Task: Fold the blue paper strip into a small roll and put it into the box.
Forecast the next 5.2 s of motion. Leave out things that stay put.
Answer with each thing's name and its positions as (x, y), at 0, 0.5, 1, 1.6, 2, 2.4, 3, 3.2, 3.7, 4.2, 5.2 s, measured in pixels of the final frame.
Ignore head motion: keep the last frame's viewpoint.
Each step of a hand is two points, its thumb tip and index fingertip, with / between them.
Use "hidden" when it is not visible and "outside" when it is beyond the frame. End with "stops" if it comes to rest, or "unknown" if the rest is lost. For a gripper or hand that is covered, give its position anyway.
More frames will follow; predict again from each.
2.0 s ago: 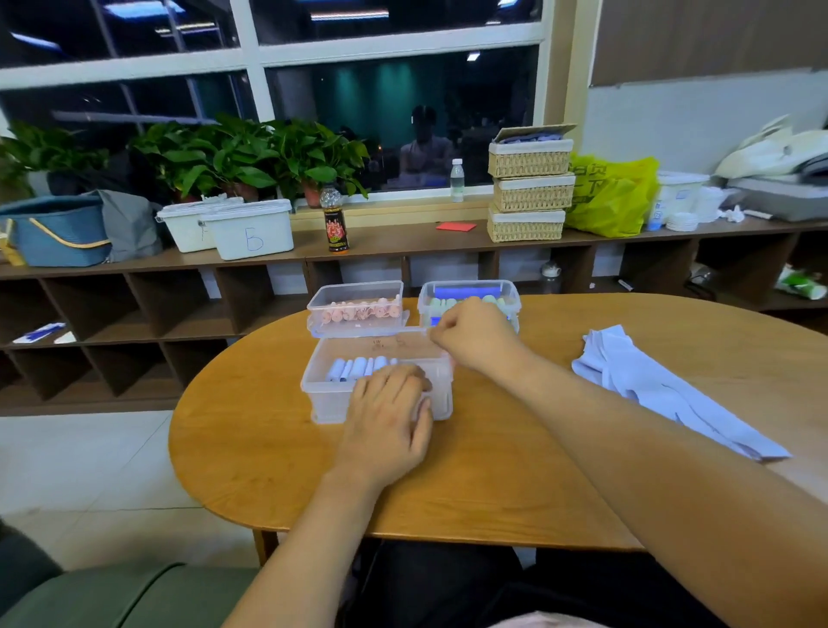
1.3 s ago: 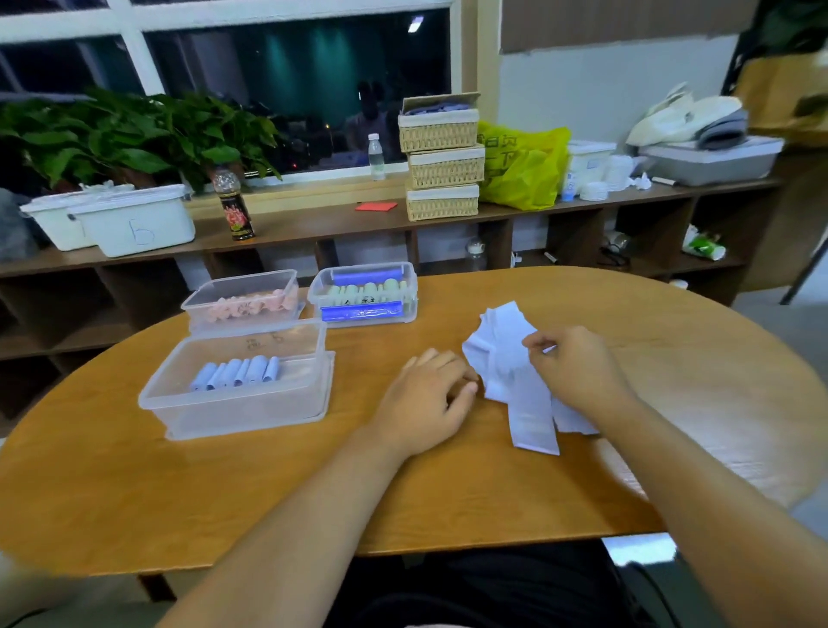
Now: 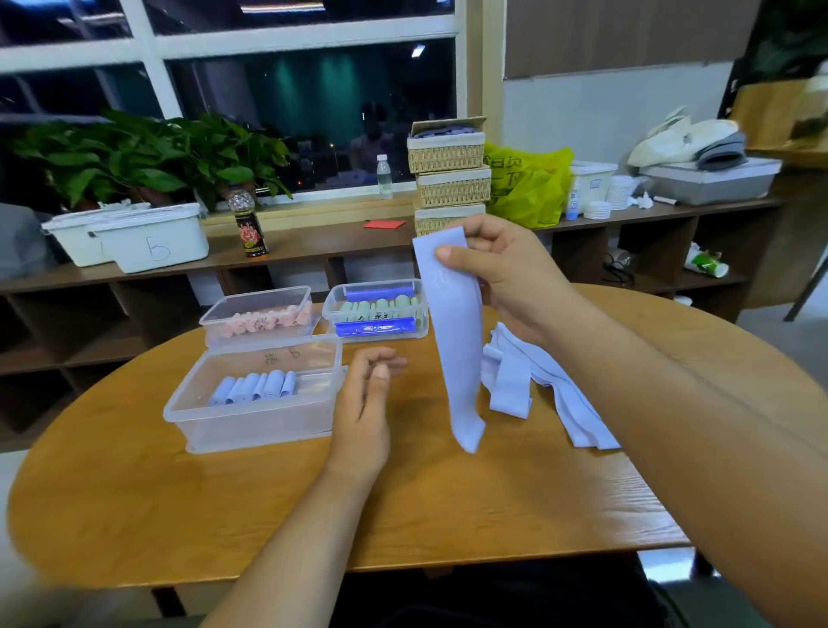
light blue paper strip: (457, 337) (413, 391) (429, 401) (436, 406) (437, 423) stops
left hand: (381, 363)/(395, 354) (351, 365)/(374, 359) (405, 411)/(414, 402) (434, 462)/(437, 463) (427, 466)/(438, 460) (439, 495)/(439, 466) (430, 467)/(440, 455) (430, 477)/(438, 467) (433, 488)/(438, 484) (441, 480)/(443, 481) (420, 466)/(429, 437)
right hand: (440, 254)/(445, 239) (406, 298)/(409, 285) (439, 337)/(433, 316) (482, 421)/(462, 413) (474, 429)/(454, 424) (466, 460)/(449, 446) (456, 460)/(452, 457) (453, 468)/(448, 469) (459, 487)/(451, 482) (458, 484)/(449, 479) (469, 469)/(445, 461)

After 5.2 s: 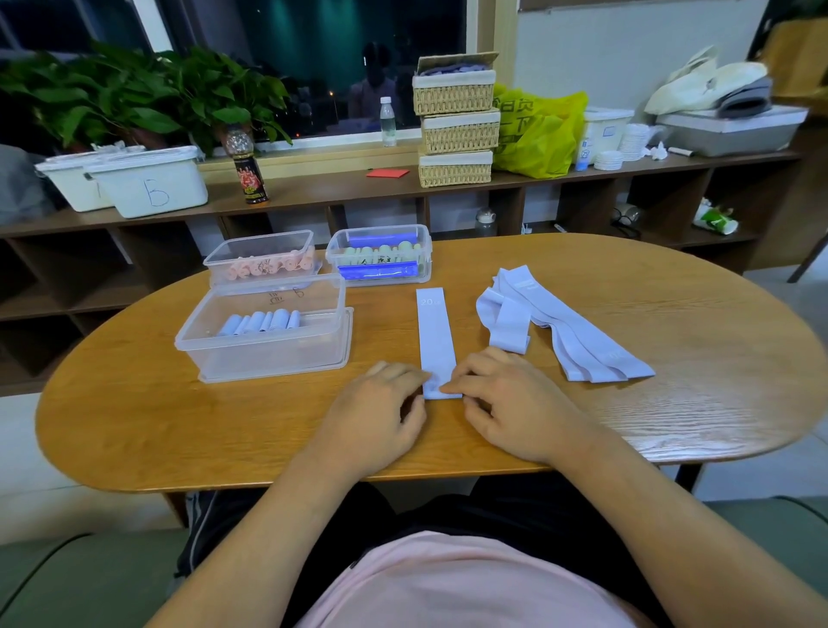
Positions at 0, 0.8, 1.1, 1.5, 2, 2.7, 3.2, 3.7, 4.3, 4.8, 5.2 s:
left hand: (421, 394)/(430, 370) (415, 397)/(437, 382) (418, 399)/(437, 381) (425, 392)/(434, 353) (420, 388)/(423, 346) (421, 400)/(438, 386) (425, 395)/(435, 361) (427, 389)/(427, 345) (425, 380)/(429, 346) (414, 369)/(414, 333) (413, 376)/(429, 365)
right hand: (467, 398)/(445, 391) (463, 390)/(439, 374) (477, 393)/(448, 388) (471, 384)/(446, 364) (449, 364)/(442, 357) (452, 385)/(447, 375) (478, 385)/(452, 368) (468, 379)/(450, 357) (460, 373)/(447, 342) (446, 356)/(437, 346) (455, 380)/(451, 375)

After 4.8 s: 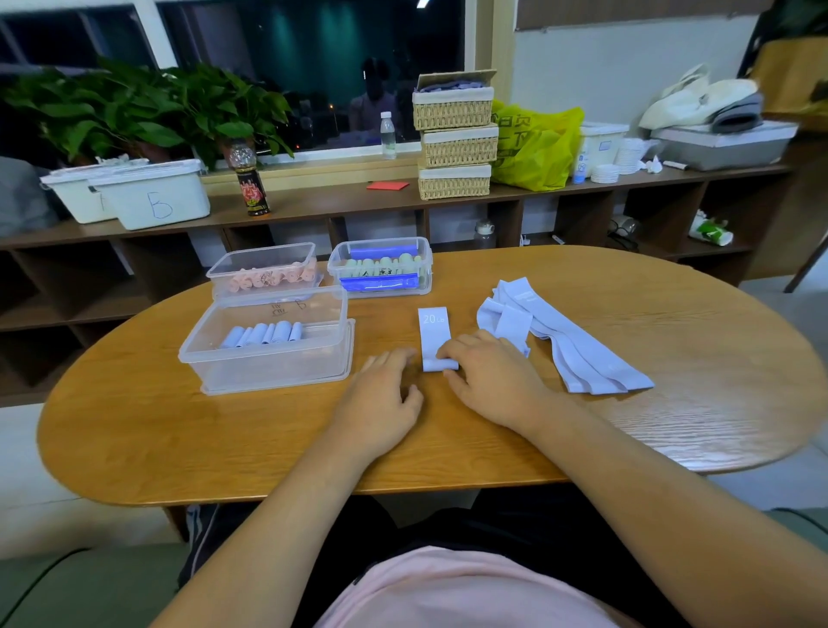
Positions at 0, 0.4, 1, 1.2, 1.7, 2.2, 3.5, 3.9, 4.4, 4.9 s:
light blue paper strip: (436, 341) (444, 362) (442, 358) (443, 356) (442, 350) (440, 346) (441, 369) (441, 384) (440, 377) (424, 356)
left hand: (416, 381)/(416, 345) (415, 388)/(431, 377) (425, 395)/(440, 370) (427, 393)/(437, 358) (424, 387)/(434, 356) (425, 382)/(421, 339) (419, 385)/(419, 345) (416, 394)/(433, 378) (430, 384)/(433, 365) (413, 358)/(411, 332)
right hand: (447, 368)/(439, 358) (456, 392)/(452, 387) (469, 381)/(457, 368) (467, 386)/(454, 373) (465, 381)/(451, 352) (462, 380)/(446, 353) (449, 378)/(453, 368) (446, 393)/(443, 377) (443, 386)/(436, 369) (432, 358)/(423, 348)

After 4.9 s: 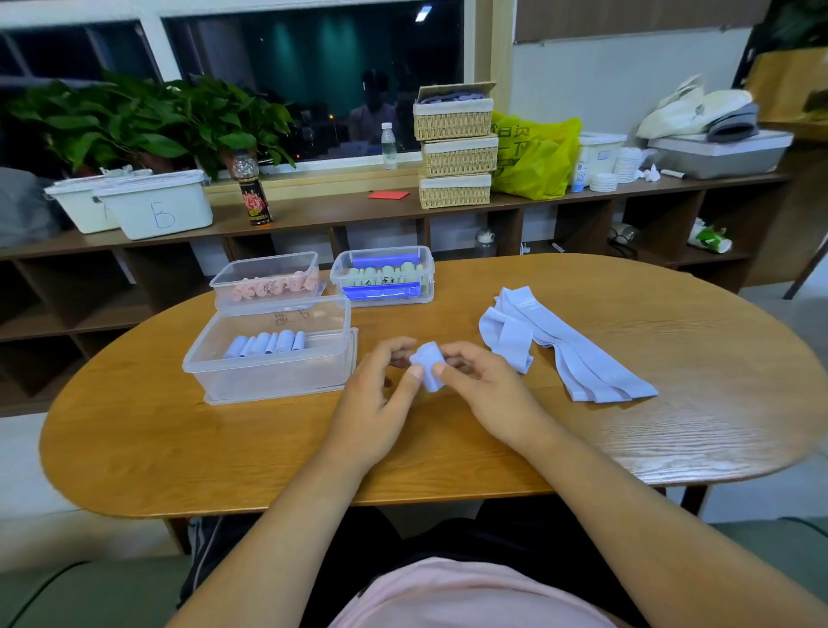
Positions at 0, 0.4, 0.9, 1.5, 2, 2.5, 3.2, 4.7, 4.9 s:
light blue paper strip: (428, 365) (425, 383) (428, 388) (441, 380) (421, 346) (307, 288) (311, 337) (322, 338) (322, 338)
left hand: (418, 367)/(415, 341) (455, 402)/(433, 346) (442, 400)/(428, 371) (445, 397)/(434, 360) (332, 368)/(327, 347) (265, 348)/(270, 349) (251, 348)/(257, 354) (431, 372)/(433, 373) (460, 372)/(457, 373)
right hand: (436, 367)/(428, 357) (438, 377)/(413, 380) (427, 384)/(433, 384) (437, 385)/(438, 371) (417, 351)/(421, 326) (306, 292)/(319, 274) (312, 315)/(312, 313) (526, 325)/(504, 324) (564, 330)/(546, 320)

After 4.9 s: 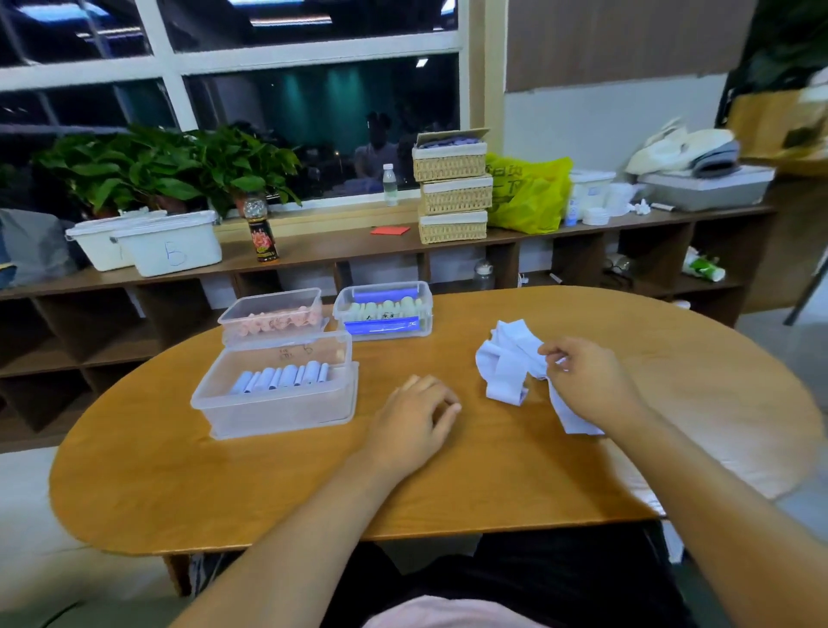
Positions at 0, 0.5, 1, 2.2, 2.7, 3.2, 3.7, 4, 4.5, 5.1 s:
light blue paper strip: (502, 369) (508, 367) (456, 377) (458, 382) (444, 376) (440, 395) (448, 416) stops
left hand: (457, 405)/(455, 406) (498, 391)/(490, 395) (418, 378)/(410, 369) (400, 434)/(424, 421) (428, 438)/(443, 422) (451, 456)/(456, 435) (455, 487)/(452, 448) (450, 479)/(456, 453) (449, 471)/(455, 468) (452, 480)/(456, 470)
right hand: (557, 364)/(541, 354) (530, 385)/(517, 374) (508, 392)/(496, 364) (500, 332)/(480, 339) (473, 327)/(459, 315) (491, 390)/(468, 382) (488, 446)/(467, 435) (470, 483)/(458, 456) (476, 474)/(468, 473) (475, 480)/(468, 475)

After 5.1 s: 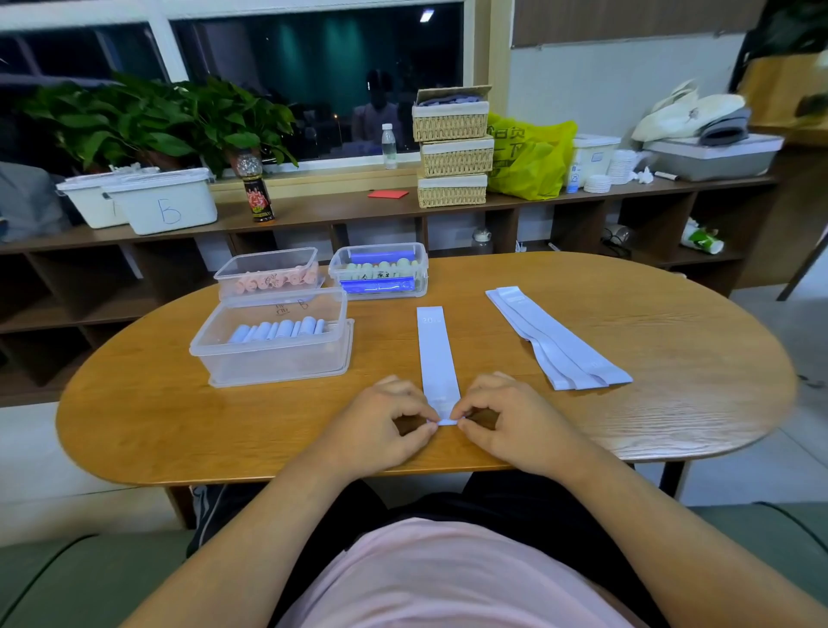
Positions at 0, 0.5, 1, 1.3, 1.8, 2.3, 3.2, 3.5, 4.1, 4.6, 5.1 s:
light blue paper strip: (436, 364) (437, 364) (437, 360) (437, 359) (435, 354) (435, 352) (433, 341) (438, 353) (437, 349) (437, 345) (440, 353)
left hand: (438, 425)/(442, 417) (438, 422)/(443, 418) (434, 415)/(437, 401) (435, 414)/(435, 383) (425, 407)/(426, 367) (426, 406)/(435, 380) (411, 376)/(420, 352) (407, 388)/(427, 377) (420, 388)/(437, 367) (418, 384)/(425, 358) (422, 392)/(437, 380)
right hand: (459, 426)/(452, 421) (458, 424)/(451, 419) (461, 417)/(444, 402) (463, 417)/(441, 402) (458, 402)/(439, 389) (473, 400)/(446, 387) (444, 375)/(435, 364) (448, 391)/(442, 385) (460, 387)/(445, 379) (448, 379)/(441, 367) (451, 384)/(446, 378)

